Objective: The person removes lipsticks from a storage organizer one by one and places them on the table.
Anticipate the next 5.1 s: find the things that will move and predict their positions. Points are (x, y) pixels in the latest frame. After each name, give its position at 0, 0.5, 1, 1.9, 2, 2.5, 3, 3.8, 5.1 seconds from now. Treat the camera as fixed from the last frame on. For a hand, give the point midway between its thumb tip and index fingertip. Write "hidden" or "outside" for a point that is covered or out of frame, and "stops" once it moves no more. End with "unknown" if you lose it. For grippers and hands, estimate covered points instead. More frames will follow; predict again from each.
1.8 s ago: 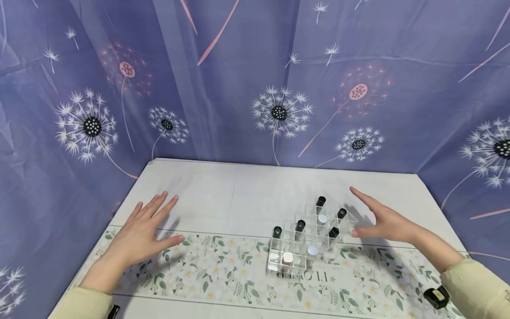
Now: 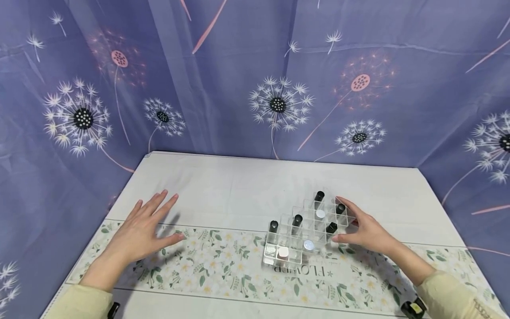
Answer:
clear plastic lipstick organizer: (305, 232) (300, 234) (295, 237) (285, 240) (284, 240) (278, 241) (278, 241) (278, 241) (272, 240)
black lipstick with gold band: (273, 229) (267, 223) (261, 221) (252, 220) (251, 219) (247, 219) stops
pink lipstick with shiny cap: (283, 253) (272, 249) (261, 246) (245, 243) (243, 243) (236, 241) (232, 241) stops
glossy black lipstick: (297, 222) (292, 221) (286, 222) (276, 226) (275, 226) (270, 228) stops
right hand: (338, 216) (335, 223) (331, 230) (325, 245) (325, 246) (320, 254) (323, 257) (326, 240) (316, 238)

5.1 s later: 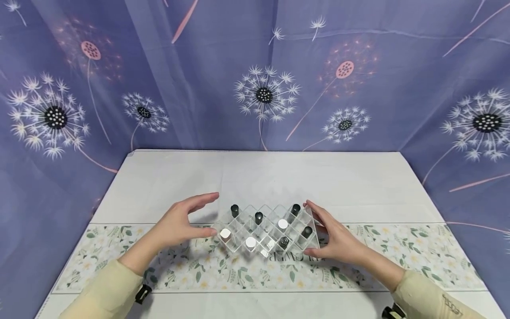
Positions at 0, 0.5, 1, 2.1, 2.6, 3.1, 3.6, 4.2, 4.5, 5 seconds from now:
black lipstick with gold band: (235, 212) (235, 212) (235, 212) (235, 212) (235, 212) (236, 211) (232, 204) (224, 183) (222, 182) (219, 177)
left hand: (220, 214) (227, 209) (233, 206) (238, 208) (239, 209) (240, 208) (235, 198) (226, 177) (225, 175) (222, 169)

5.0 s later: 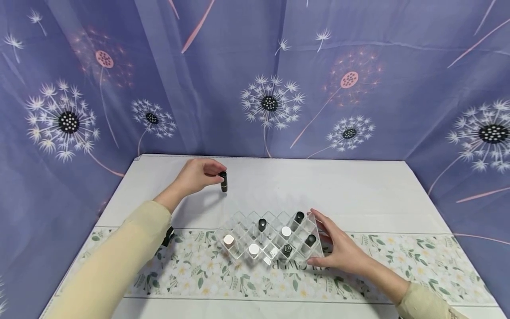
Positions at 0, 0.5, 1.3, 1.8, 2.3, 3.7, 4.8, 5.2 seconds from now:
left hand: (227, 175) (222, 168) (221, 172) (221, 173) (218, 171) (221, 201) (234, 235) (236, 239)

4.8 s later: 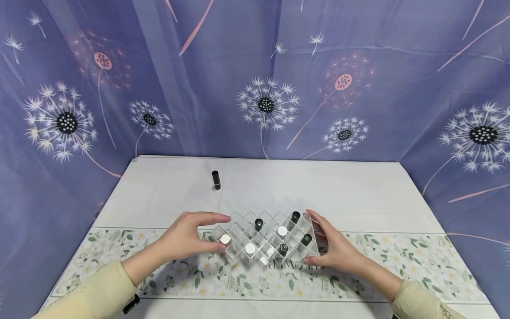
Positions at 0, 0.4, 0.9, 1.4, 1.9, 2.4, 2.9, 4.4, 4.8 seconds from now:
pink lipstick with shiny cap: (226, 240) (226, 240) (226, 240) (225, 240) (226, 240) (226, 236) (225, 216) (237, 178) (236, 181)
left hand: (230, 234) (232, 238) (231, 241) (231, 241) (232, 240) (232, 232) (229, 210) (242, 170) (241, 172)

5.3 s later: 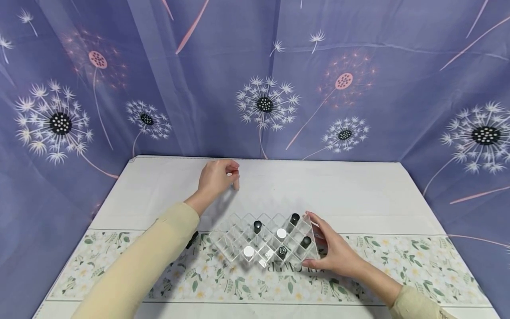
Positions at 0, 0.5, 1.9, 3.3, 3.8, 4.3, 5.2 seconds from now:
left hand: (240, 170) (239, 172) (225, 181) (256, 218) (259, 223) stops

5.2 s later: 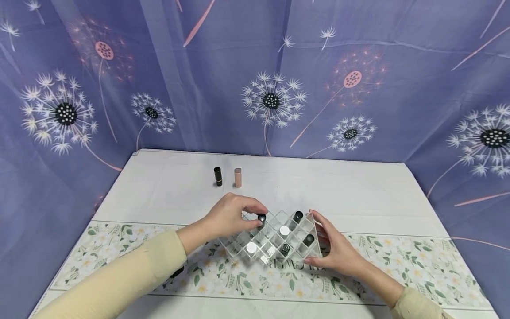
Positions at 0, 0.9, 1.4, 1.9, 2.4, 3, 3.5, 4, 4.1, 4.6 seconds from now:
glossy black lipstick: (261, 222) (262, 184) (263, 174) (260, 174) stops
left hand: (266, 218) (267, 177) (268, 165) (265, 165) (266, 167) (266, 169) (264, 171) (264, 166) (264, 165) (257, 174)

